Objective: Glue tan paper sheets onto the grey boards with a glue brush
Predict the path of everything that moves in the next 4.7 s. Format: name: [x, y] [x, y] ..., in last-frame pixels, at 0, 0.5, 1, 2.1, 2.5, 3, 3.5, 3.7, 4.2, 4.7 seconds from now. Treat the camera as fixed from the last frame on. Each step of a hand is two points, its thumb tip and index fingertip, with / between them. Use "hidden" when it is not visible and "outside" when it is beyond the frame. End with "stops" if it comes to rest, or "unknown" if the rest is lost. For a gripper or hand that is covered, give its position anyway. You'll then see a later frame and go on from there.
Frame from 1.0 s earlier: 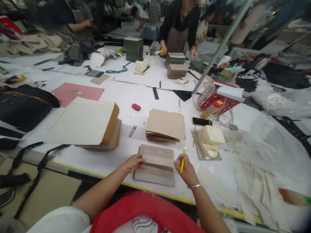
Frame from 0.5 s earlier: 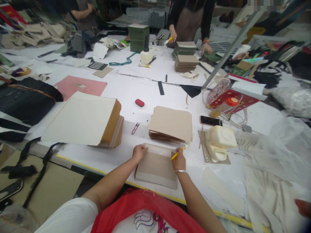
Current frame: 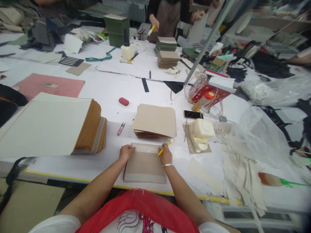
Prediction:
yellow glue brush: [164, 149] [162, 149] [174, 161] [177, 164] [136, 162] [165, 149] [169, 199] [186, 199] [194, 175] [178, 166]
grey board: [45, 124] [45, 124] [34, 126] [144, 175] [145, 182] stops
tan paper sheet: [155, 120] [155, 120] [155, 120] [155, 120] [155, 120] [155, 120] [155, 120] [155, 120] [155, 120] [148, 138]
left hand: [134, 148]/[132, 151] [132, 149]/[129, 150] [55, 159]/[48, 147] [142, 186]/[145, 180] [143, 186]/[147, 179] [142, 184]/[147, 178] [142, 186]/[148, 180] [153, 177]/[153, 172] [159, 138]/[162, 130] [144, 163]/[142, 161]
right hand: [160, 149]/[162, 146] [161, 149]/[165, 146] [165, 161]/[169, 157] [171, 162]/[171, 156] [133, 162]/[133, 163] [161, 146]/[160, 148] [166, 200]/[163, 193] [180, 194]/[177, 186] [190, 171]/[187, 166] [171, 162]/[174, 160]

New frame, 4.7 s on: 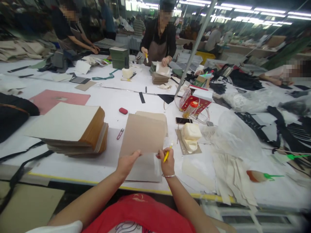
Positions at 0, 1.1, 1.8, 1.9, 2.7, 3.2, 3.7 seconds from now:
yellow glue brush: [167, 155] [162, 173] [162, 173] [162, 173] [165, 164] [145, 149] [172, 162]
tan paper sheet: [143, 135] [142, 161] stops
left hand: [139, 149]/[138, 149] [127, 163]/[123, 170] [128, 163]/[124, 170] [128, 163]/[124, 171] [130, 164]/[133, 159] [133, 166]/[137, 161] [135, 168]/[137, 164]
right hand: [161, 151]/[164, 151] [159, 172]/[159, 171] [160, 172]/[160, 171] [160, 172]/[160, 171] [160, 161]/[162, 157] [143, 146]/[142, 147] [171, 160]/[170, 157]

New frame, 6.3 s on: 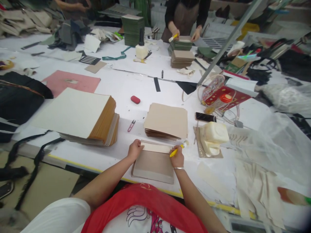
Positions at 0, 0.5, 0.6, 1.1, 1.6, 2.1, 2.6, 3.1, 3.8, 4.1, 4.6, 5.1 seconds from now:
yellow glue brush: [176, 151] [176, 151] [176, 151] [174, 151] [173, 150] [168, 156] [180, 170] [198, 176] [169, 161] [208, 184] [195, 175] [175, 181]
cream fabric strip: hidden hidden hidden hidden hidden hidden [163, 154] [202, 173] [205, 177] stops
cream fabric strip: hidden hidden hidden hidden hidden hidden hidden hidden [158, 153] [190, 170] hidden hidden
grey board: [72, 112] [72, 112] [72, 112] [72, 112] [72, 112] [72, 112] [72, 112] [72, 112] [72, 112] [72, 112] [75, 113] [137, 163]
left hand: [143, 146]/[141, 143] [143, 144]/[141, 141] [143, 144]/[141, 141] [143, 145]/[141, 141] [144, 145]/[143, 140] [151, 153]/[155, 150] [146, 158]/[149, 152] [147, 156]/[149, 149] [144, 155]/[146, 152] [142, 159]/[144, 152] [83, 139]/[78, 125] [146, 193]/[154, 186]
right hand: [172, 150]/[174, 147] [173, 150]/[175, 147] [173, 150]/[174, 147] [173, 154]/[173, 148] [174, 154]/[174, 147] [169, 156]/[166, 152] [181, 170]/[177, 166] [196, 176]/[195, 170] [171, 162]/[168, 159] [206, 188]/[204, 182] [194, 175]/[193, 166] [167, 179]/[169, 173]

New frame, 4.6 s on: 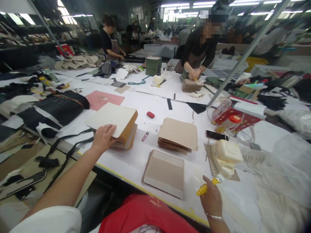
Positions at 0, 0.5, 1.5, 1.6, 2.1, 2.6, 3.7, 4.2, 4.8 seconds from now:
yellow glue brush: [206, 187] [185, 185] [239, 173] [239, 173] [252, 186] [192, 132] [221, 157] [219, 165] [200, 185]
grey board: [112, 118] [152, 164] [167, 173] stops
tan paper sheet: [178, 133] [178, 133] [178, 133] [178, 133] [178, 133] [178, 133] [178, 133] [179, 128] [170, 167]
left hand: [116, 137]/[116, 126] [159, 191]/[166, 186] [158, 187]/[164, 181] [158, 187]/[164, 180] [170, 176]/[175, 171] [183, 147]/[185, 144] [184, 146]/[184, 141] [175, 138]/[174, 136] [152, 165]/[152, 165]
right hand: [205, 187]/[203, 178] [178, 182]/[180, 178] [236, 171]/[233, 171] [234, 172]/[232, 171] [248, 179]/[243, 179] [190, 130]/[188, 131] [215, 151]/[212, 153] [214, 159]/[211, 157] [193, 180]/[196, 180]

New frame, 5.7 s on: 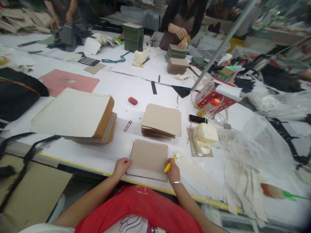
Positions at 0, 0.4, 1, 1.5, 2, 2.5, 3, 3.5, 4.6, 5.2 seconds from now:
yellow glue brush: [170, 164] [169, 165] [168, 162] [148, 145] [184, 158] [186, 166] [181, 166] [165, 170] [168, 160] [170, 150]
cream fabric strip: hidden hidden hidden hidden hidden [192, 178] [190, 177] [164, 165] [151, 151] [151, 147]
left hand: [132, 160]/[129, 165] [133, 161]/[129, 165] [130, 160]/[127, 161] [141, 165]/[142, 162] [140, 166]/[143, 162] [142, 166]/[144, 162] [141, 167]/[145, 162] [161, 162]/[159, 163] [142, 147]/[141, 146] [139, 143]/[138, 144]
right hand: [166, 163]/[167, 162] [167, 163]/[167, 162] [165, 162]/[168, 160] [144, 143]/[143, 145] [180, 155]/[179, 154] [185, 167]/[184, 164] [180, 168]/[177, 166] [162, 167]/[161, 165] [161, 160]/[165, 157] [166, 147]/[169, 146]

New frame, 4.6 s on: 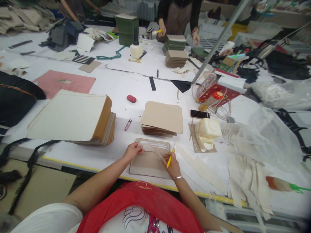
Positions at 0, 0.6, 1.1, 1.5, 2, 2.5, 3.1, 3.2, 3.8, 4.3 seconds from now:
yellow glue brush: [171, 159] [173, 148] [171, 145] [170, 145] [186, 156] [168, 166] [172, 164] [174, 161] [145, 149] [176, 156]
cream fabric strip: [153, 150] [153, 146] [152, 144] [151, 144] [154, 146] [154, 146] hidden hidden hidden hidden
grey board: [69, 115] [69, 115] [69, 115] [69, 115] [73, 115] [108, 149] [151, 158] stops
left hand: [144, 146]/[143, 146] [140, 143]/[139, 143] [139, 142]/[137, 139] [139, 142]/[137, 139] [95, 146]/[83, 135] [119, 178]/[131, 172] [147, 177]/[151, 173] stops
right hand: [164, 159]/[167, 156] [168, 146]/[171, 144] [166, 143]/[170, 141] [166, 143]/[169, 141] [178, 153]/[183, 151] [160, 167]/[162, 162] [167, 164]/[169, 160] [169, 161]/[171, 155] [142, 149]/[141, 150] [174, 154]/[172, 155]

